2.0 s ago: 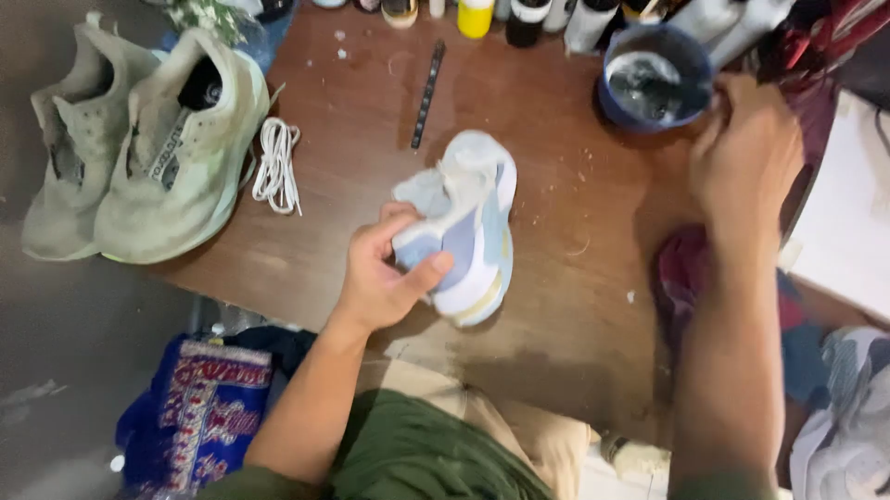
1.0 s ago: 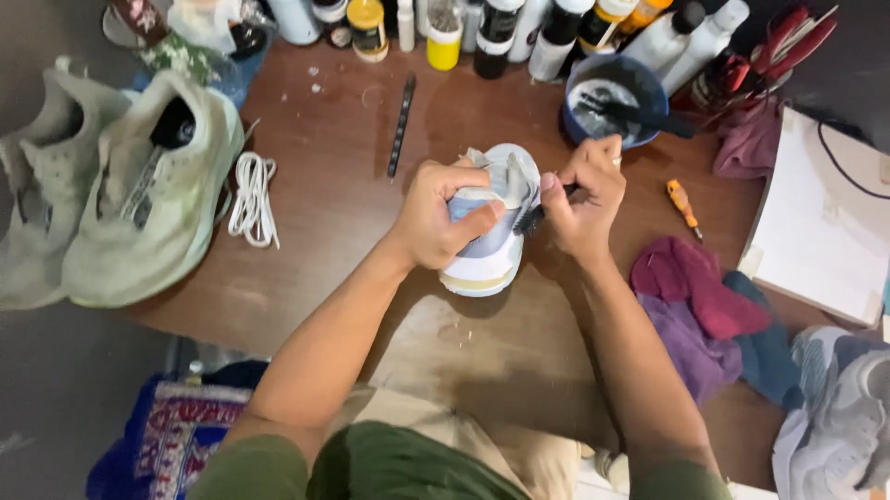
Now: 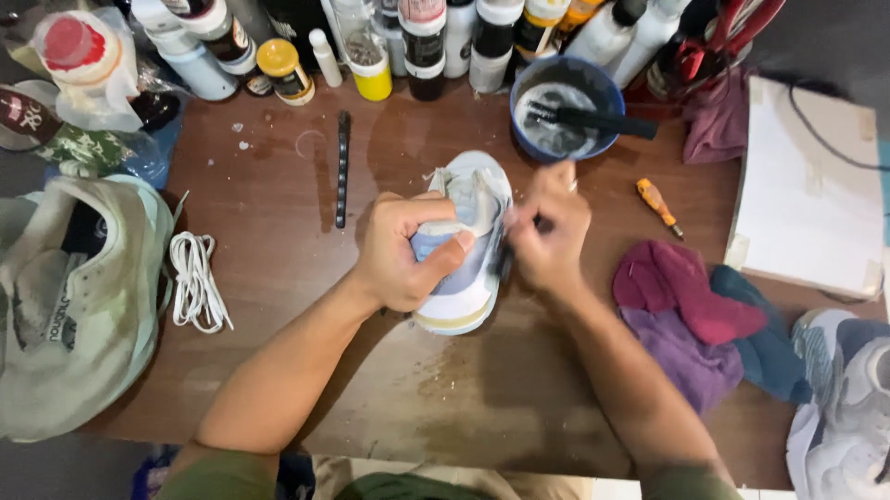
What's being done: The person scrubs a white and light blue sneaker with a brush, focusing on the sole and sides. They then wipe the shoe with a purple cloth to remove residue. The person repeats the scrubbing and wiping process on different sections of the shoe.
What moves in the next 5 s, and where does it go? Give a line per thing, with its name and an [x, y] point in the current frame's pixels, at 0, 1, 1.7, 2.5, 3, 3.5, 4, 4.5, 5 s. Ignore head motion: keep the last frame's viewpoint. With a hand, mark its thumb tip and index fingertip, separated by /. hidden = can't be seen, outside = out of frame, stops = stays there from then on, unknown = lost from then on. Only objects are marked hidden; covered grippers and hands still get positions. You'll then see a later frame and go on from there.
white and light blue sneaker: [466, 243] [457, 251] [451, 257] [448, 249] [451, 245] [457, 240] [450, 240] [450, 236] [450, 231]
black scrubbing brush: [535, 229] [526, 249] [543, 225] [545, 237] [561, 230] [559, 226] [564, 223] [557, 236] [545, 236]
left hand: [469, 231]/[429, 256] [475, 245]/[430, 267] [479, 249]/[435, 272] [478, 237]/[441, 268] [470, 227]/[440, 262] [463, 222]/[437, 259] [453, 217]/[429, 257] [452, 216]/[433, 259] [445, 209]/[427, 252]
right hand: [503, 212]/[516, 229] [488, 240]/[514, 256] [510, 219]/[533, 237] [506, 235]/[536, 253] [524, 224]/[556, 244] [520, 220]/[548, 240] [527, 212]/[555, 236] [513, 228]/[546, 251] [511, 217]/[532, 241]

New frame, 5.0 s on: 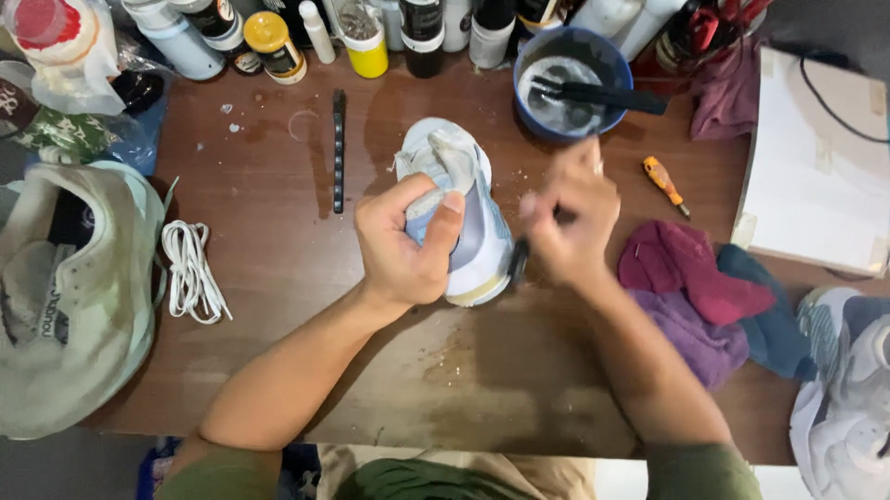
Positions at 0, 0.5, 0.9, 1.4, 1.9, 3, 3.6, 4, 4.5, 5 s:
white and light blue sneaker: [459, 214] [464, 220] [461, 232] [454, 243] [443, 249] [443, 238] [443, 239] [448, 239] [443, 233] [437, 223]
black scrubbing brush: [556, 218] [552, 230] [561, 206] [549, 218] [530, 222] [524, 207] [534, 222] [547, 230] [544, 248] [540, 255]
left hand: [453, 191]/[434, 236] [457, 197]/[434, 242] [477, 214]/[436, 251] [479, 230]/[433, 257] [472, 237]/[428, 260] [477, 233]/[424, 254] [479, 234]/[430, 257] [482, 226]/[435, 257] [480, 215]/[444, 250] [467, 203]/[449, 241]
right hand: [521, 199]/[542, 224] [510, 211]/[532, 240] [531, 192]/[555, 218] [510, 202]/[534, 231] [497, 203]/[516, 229] [497, 188]/[513, 219] [499, 203]/[521, 234] [506, 228]/[533, 249] [493, 252]/[531, 276] [488, 261]/[525, 292]

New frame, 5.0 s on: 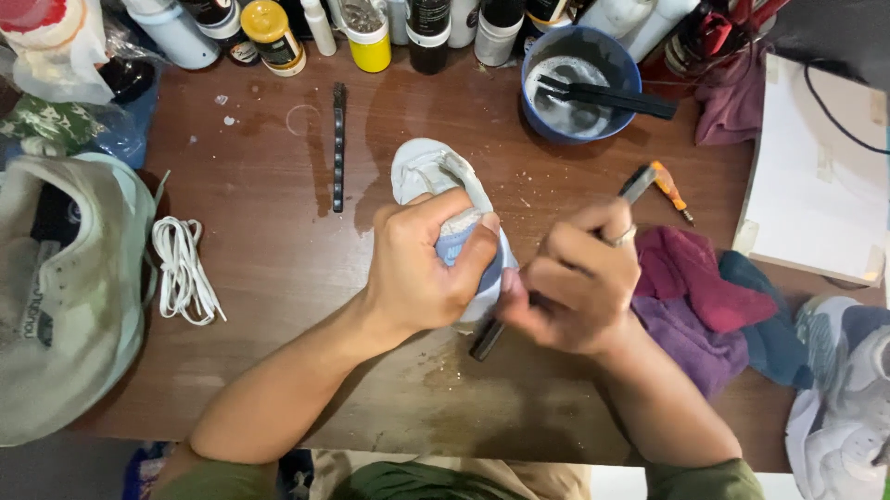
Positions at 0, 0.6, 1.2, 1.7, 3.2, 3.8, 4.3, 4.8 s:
white and light blue sneaker: [456, 233] [453, 234] [462, 231] [469, 243] [486, 253] [482, 256] [477, 258] [469, 246]
black scrubbing brush: [560, 267] [551, 259] [542, 252] [559, 224] [603, 208] [596, 215] [572, 218] [610, 219]
left hand: [488, 213]/[469, 252] [475, 202]/[447, 253] [472, 189]/[441, 245] [475, 201]/[440, 255] [526, 257]/[480, 244] [523, 263]/[482, 245] [521, 280]/[481, 251] [532, 282]/[475, 264]
right hand: [507, 273]/[543, 304] [512, 250]/[539, 276] [510, 232]/[532, 263] [531, 195]/[545, 228] [571, 177]/[588, 213] [556, 199]/[577, 230] [535, 202]/[556, 230] [567, 210]/[591, 239]

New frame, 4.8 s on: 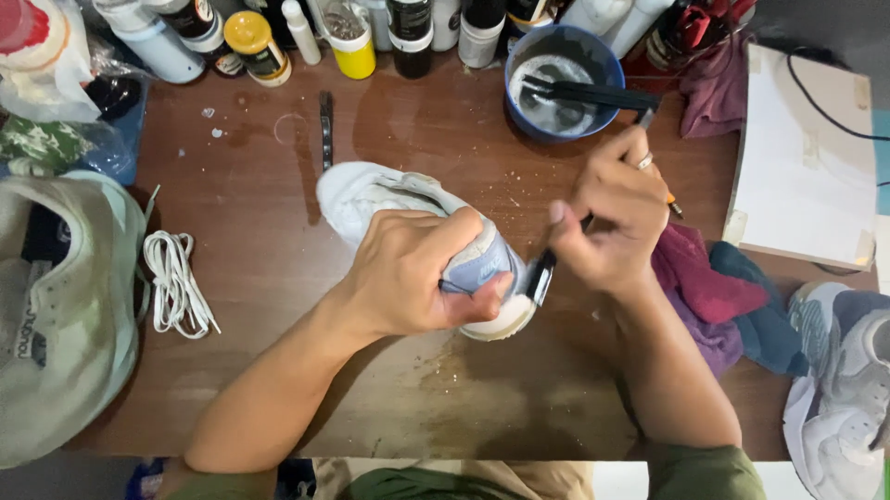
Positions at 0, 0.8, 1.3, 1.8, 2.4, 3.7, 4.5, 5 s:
black scrubbing brush: [587, 215] [578, 201] [565, 226] [567, 236] [568, 236] [605, 220] [621, 204] [618, 217]
thin black brush with dotted handle: [327, 149] [327, 149] [347, 151] stops
left hand: [511, 281]/[455, 264] [500, 247]/[459, 231] [497, 240]/[453, 233] [496, 241]/[452, 236] [503, 249]/[459, 243] [489, 232]/[447, 241] [488, 227]/[445, 242] [477, 222]/[442, 240]
right hand: [544, 208]/[571, 236] [542, 183]/[570, 213] [520, 213]/[553, 239] [523, 226]/[556, 257] [516, 233]/[554, 255] [560, 201]/[587, 237] [582, 192]/[604, 221] [574, 195]/[606, 228]

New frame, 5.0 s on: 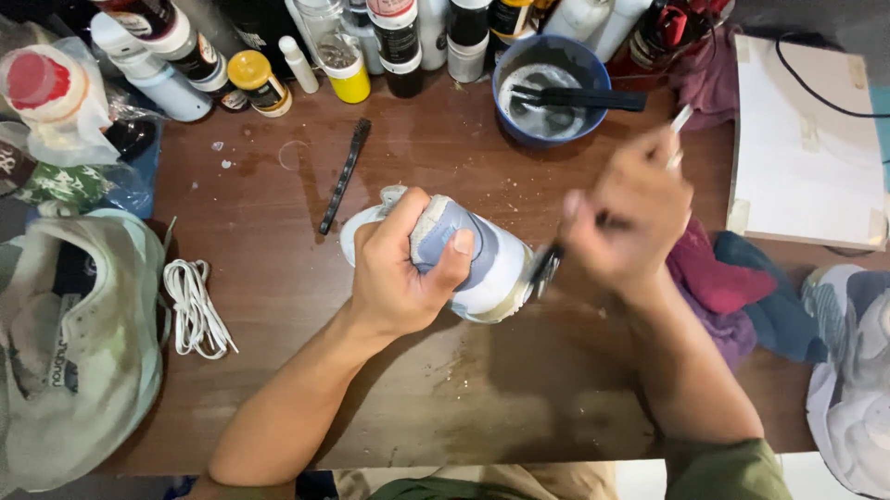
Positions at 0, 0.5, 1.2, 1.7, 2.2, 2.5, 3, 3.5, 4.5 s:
white and light blue sneaker: [451, 254] [464, 261] [470, 268] [463, 267] [455, 253] [456, 252] [450, 251] [438, 251] [453, 261]
black scrubbing brush: [604, 215] [580, 223] [564, 221] [576, 220] [586, 210] [593, 208] [579, 221] [565, 237] [613, 218]
left hand: [464, 229]/[434, 248] [478, 252]/[440, 264] [498, 266]/[450, 269] [498, 259]/[456, 260] [497, 240]/[455, 246] [499, 238]/[457, 245] [493, 238]/[450, 245] [484, 234]/[445, 243] [480, 241]/[441, 255]
right hand: [559, 196]/[594, 227] [542, 202]/[566, 235] [523, 209]/[546, 240] [534, 208]/[564, 233] [545, 196]/[578, 227] [552, 198]/[586, 226] [536, 214]/[576, 244] [516, 236]/[553, 265] [573, 212]/[609, 243]

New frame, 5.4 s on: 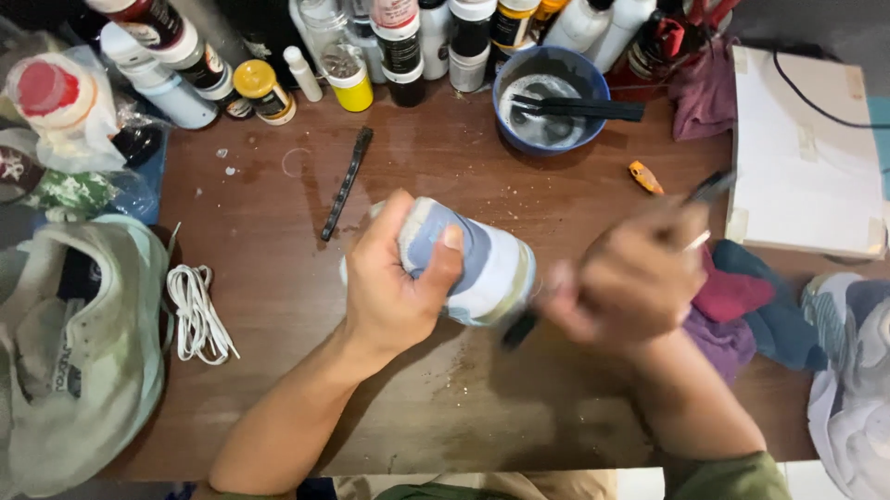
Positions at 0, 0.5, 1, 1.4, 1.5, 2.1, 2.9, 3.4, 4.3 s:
white and light blue sneaker: [456, 264] [453, 266] [443, 250] [446, 257] [444, 260] [447, 264] [448, 262] [462, 271] [466, 275]
black scrubbing brush: [616, 262] [605, 297] [629, 277] [627, 287] [613, 295] [642, 282] [628, 310] [691, 284] [693, 278]
left hand: [454, 229]/[420, 254] [454, 228]/[412, 254] [430, 211]/[394, 241] [437, 219]/[395, 248] [441, 221]/[401, 248] [428, 224]/[399, 252] [425, 223]/[400, 251] [443, 239]/[406, 265] [448, 239]/[413, 263]
right hand: [551, 270]/[591, 302] [553, 286]/[579, 320] [569, 274]/[593, 305] [563, 286]/[586, 318] [556, 287]/[578, 317] [588, 277]/[616, 308] [626, 307]/[640, 323] [653, 266]/[662, 310] [675, 251]/[690, 316]

